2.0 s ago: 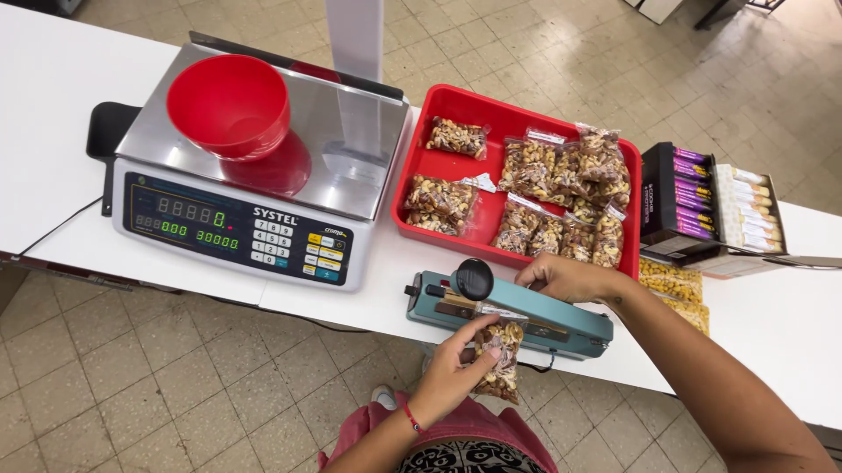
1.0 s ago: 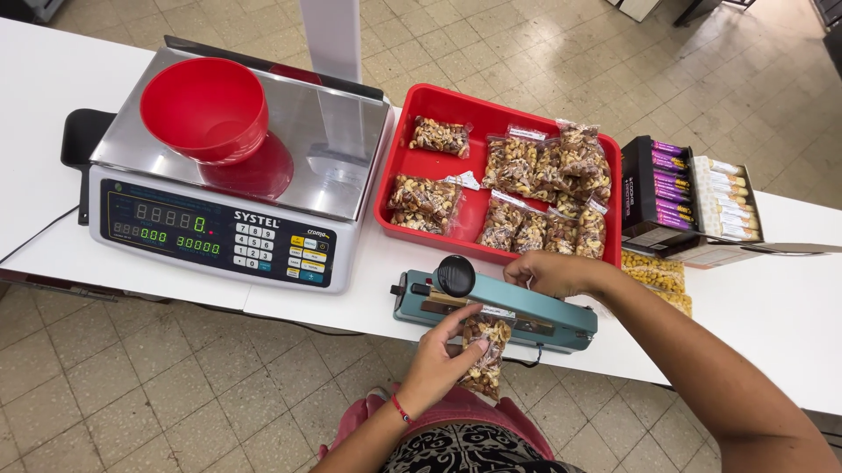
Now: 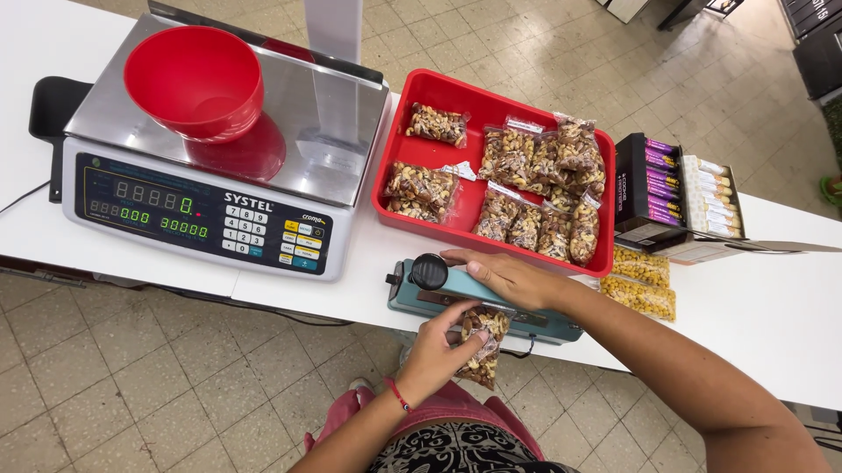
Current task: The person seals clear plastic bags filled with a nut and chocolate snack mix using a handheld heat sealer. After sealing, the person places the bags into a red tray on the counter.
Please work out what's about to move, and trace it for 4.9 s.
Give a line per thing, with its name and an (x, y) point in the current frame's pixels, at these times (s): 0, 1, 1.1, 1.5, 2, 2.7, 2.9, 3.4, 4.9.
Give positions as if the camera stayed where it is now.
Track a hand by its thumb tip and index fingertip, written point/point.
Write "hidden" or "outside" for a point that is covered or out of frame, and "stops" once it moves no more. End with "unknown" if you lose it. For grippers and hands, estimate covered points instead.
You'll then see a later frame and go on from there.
clear bag of nut mix: (482, 344) (482, 331) (483, 330) (483, 330) (485, 329) (489, 338) (490, 339) (488, 344) (620, 205)
left hand: (485, 335)/(483, 303) (482, 341)/(455, 325) (482, 340)/(456, 326) (482, 338)/(456, 324) (483, 337)/(457, 323) (484, 338)/(459, 324) (485, 338)/(459, 325) (485, 339)/(460, 324) (585, 205)/(558, 167)
right hand: (471, 267)/(443, 255) (460, 265)/(451, 258) (460, 264)/(450, 255) (459, 265)/(452, 257) (460, 266)/(452, 257) (521, 254)/(496, 270) (521, 281)/(532, 286) (514, 273)/(515, 280) (627, 258)/(616, 261)

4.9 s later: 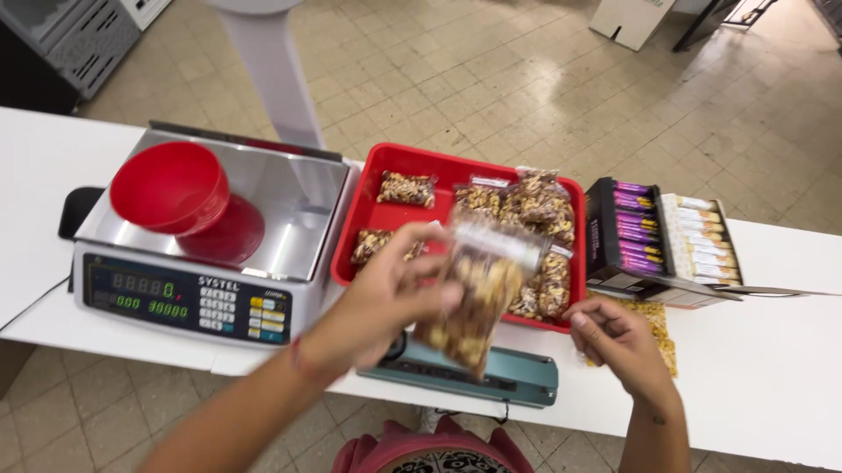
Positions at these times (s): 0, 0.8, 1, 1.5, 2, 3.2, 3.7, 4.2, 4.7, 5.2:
clear bag of nut mix: (476, 294) (507, 269) (502, 264) (488, 269) stops
clear bag of nut mix: (407, 189) (407, 189) (413, 191) (411, 191) (453, 249) (436, 268) stops
bunch of white paper labels: (431, 230) (431, 230) (431, 230) (431, 230) (431, 230) (431, 230) (433, 228) (436, 206) stops
left hand: (458, 292)/(453, 247) (499, 268)/(496, 257) (428, 194)/(437, 189) (410, 207)/(411, 178) (451, 264)/(436, 238) (425, 223)/(425, 220) (425, 229)/(427, 223) (436, 211)/(436, 202) (440, 208)/(437, 198) (441, 206)/(439, 192)
right hand: (576, 320)/(567, 323) (520, 296)/(518, 288) (492, 291)/(487, 278) (461, 240)/(463, 236) (448, 272)/(449, 246) (458, 268)/(461, 274) (450, 232)/(447, 233) (448, 213)/(452, 203) (454, 206)/(456, 204) (461, 197)/(463, 181)

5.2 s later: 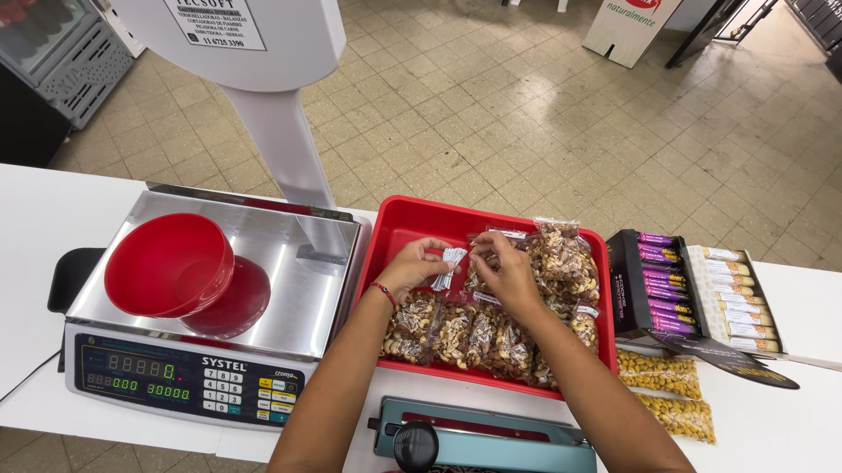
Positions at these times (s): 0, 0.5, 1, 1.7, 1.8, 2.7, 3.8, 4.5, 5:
clear bag of nut mix: (454, 332) (454, 332) (454, 332) (454, 332) (454, 332) (470, 348) (464, 347) stops
bunch of white paper labels: (447, 265) (450, 268) (449, 268) (411, 264) stops
white paper label strip: hidden hidden (469, 259) (482, 246) (485, 254) (487, 328) (489, 320) (485, 326) (477, 318)
left hand: (455, 266)/(451, 248) (456, 269)/(452, 252) (455, 270)/(452, 254) (448, 274)/(452, 266) (457, 297)/(459, 290) (472, 323)/(480, 322) (445, 328)/(471, 320) (444, 323)/(461, 324) (461, 325)/(466, 328)
right hand: (477, 258)/(479, 241) (468, 260)/(470, 256) (482, 258)/(489, 257) (499, 255)/(495, 241) (504, 260)/(496, 247) (508, 342)/(499, 340) (515, 327)/(503, 319) (503, 339)/(491, 324) (490, 332)/(480, 321)

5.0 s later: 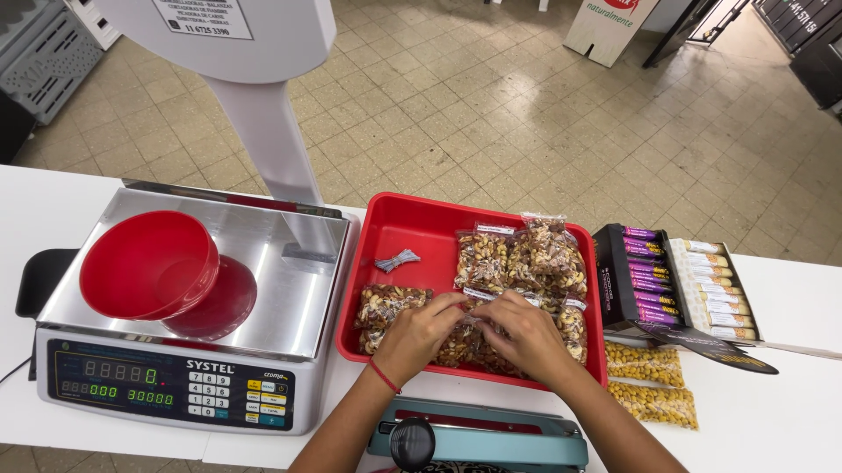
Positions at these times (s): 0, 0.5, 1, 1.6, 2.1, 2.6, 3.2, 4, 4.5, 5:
clear bag of nut mix: (455, 344) (457, 341) (457, 342) (456, 341) (455, 341) (453, 341) (452, 337) (453, 336) (459, 327) (420, 356)
left hand: (454, 320)/(459, 323) (455, 321)/(458, 320) (455, 321)/(457, 321) (453, 321)/(459, 322) (455, 321)/(457, 321) (458, 319)/(461, 318) (464, 345)/(461, 277) (460, 356)/(463, 280) (468, 344)/(467, 267) (444, 351)/(438, 284)
right hand: (483, 326)/(473, 315) (478, 321)/(466, 298) (473, 311)/(468, 307) (472, 320)/(468, 314) (482, 328)/(475, 322) (478, 327)/(467, 316) (477, 324)/(469, 318) (476, 320)/(467, 314) (486, 309)/(478, 304) (461, 311)/(459, 303)

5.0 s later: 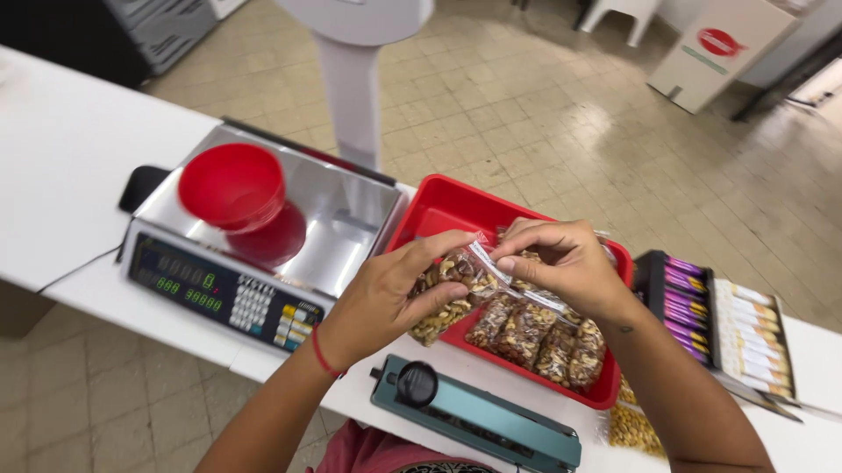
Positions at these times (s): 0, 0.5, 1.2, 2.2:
clear bag of nut mix: (451, 292) (341, 397) (435, 466) (450, 467)
white paper label strip: (491, 261) (359, 346) hidden (468, 424)
left hand: (474, 289)/(482, 229) (340, 369)/(342, 332) (434, 454)/(438, 414) (450, 472)/(454, 414)
right hand: (495, 269)/(495, 262) (359, 346)/(358, 333) (451, 410)/(438, 402) (478, 411)/(479, 412)

